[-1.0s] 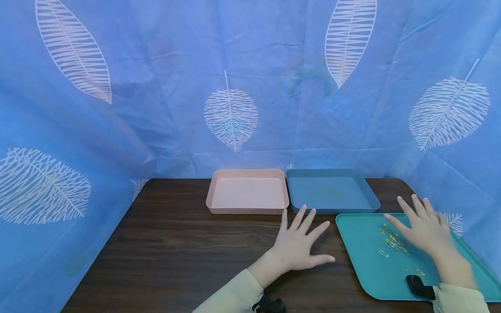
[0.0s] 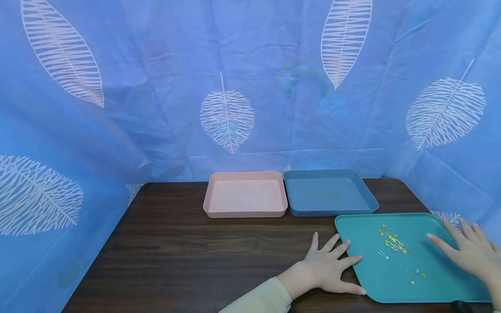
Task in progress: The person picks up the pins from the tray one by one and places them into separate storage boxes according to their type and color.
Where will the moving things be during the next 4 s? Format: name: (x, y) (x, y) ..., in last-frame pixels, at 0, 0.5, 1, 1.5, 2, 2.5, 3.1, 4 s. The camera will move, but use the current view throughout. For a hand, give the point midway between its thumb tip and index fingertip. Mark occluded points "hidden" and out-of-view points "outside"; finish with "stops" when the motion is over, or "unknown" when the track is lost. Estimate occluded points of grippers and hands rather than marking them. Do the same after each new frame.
teal tray: (416, 256) (409, 257) (392, 258) (370, 259) (348, 258) (322, 257) (295, 258) (285, 257)
left hand: (371, 273) (364, 273) (346, 273) (324, 274) (299, 272) (275, 268) (247, 267) (239, 249)
right hand: (446, 225) (448, 241) (436, 250) (419, 257) (398, 262) (374, 269) (348, 277) (337, 268)

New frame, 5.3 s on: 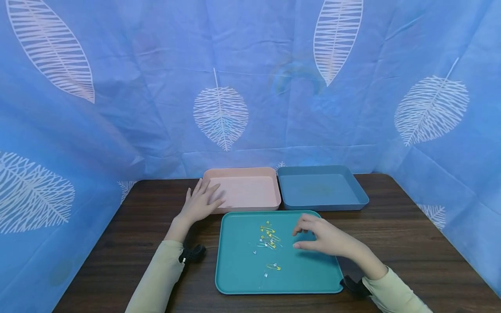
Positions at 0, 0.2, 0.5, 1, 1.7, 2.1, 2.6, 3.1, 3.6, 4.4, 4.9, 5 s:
silver safety pin: (279, 242) (279, 242) (279, 242) (279, 242) (278, 243) (277, 242) (277, 243) (274, 234) (272, 221) (267, 192) (263, 183) (262, 181)
right hand: (299, 243) (294, 239) (287, 232) (286, 238) (285, 246) (286, 245) (288, 244) (285, 234) (283, 217) (279, 192) (274, 183) (274, 182)

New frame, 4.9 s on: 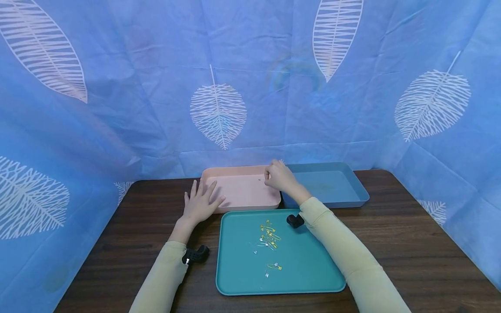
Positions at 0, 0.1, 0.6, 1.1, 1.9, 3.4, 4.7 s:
right hand: (274, 181) (273, 180) (271, 177) (270, 175) (271, 181) (256, 246) (259, 240)

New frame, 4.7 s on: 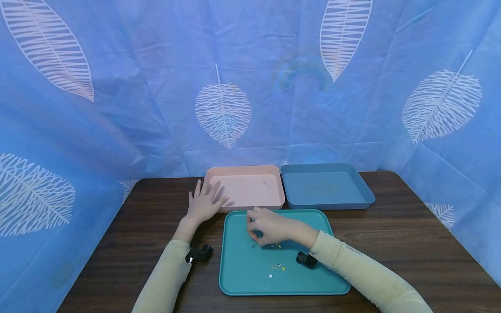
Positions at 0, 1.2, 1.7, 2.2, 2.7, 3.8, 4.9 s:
silver safety pin: (254, 243) (256, 194) (255, 187) (254, 184) (258, 189) stops
right hand: (263, 240) (266, 193) (265, 186) (264, 183) (266, 183) (274, 198) (277, 237)

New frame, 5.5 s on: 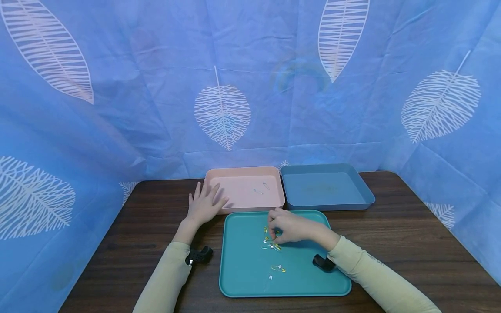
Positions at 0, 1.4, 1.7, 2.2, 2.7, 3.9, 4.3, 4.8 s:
silver safety pin: (268, 243) (269, 232) (267, 221) (262, 209) (259, 199) stops
right hand: (280, 243) (279, 229) (277, 219) (272, 206) (271, 198) (267, 192) (268, 196) (270, 204)

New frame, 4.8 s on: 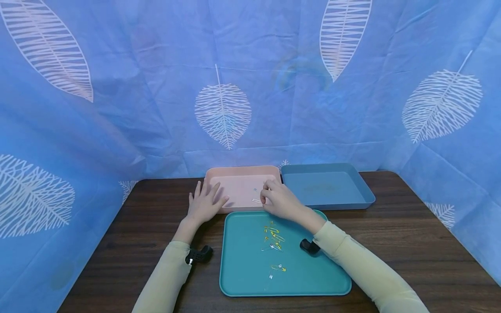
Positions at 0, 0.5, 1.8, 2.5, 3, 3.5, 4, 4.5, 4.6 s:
silver safety pin: hidden hidden hidden (274, 246) (272, 240) (272, 223) (270, 207) (270, 198) (270, 196)
right hand: (271, 203) (274, 216) (283, 252) (284, 247) (281, 240) (280, 222) (280, 207) (280, 199) (280, 197)

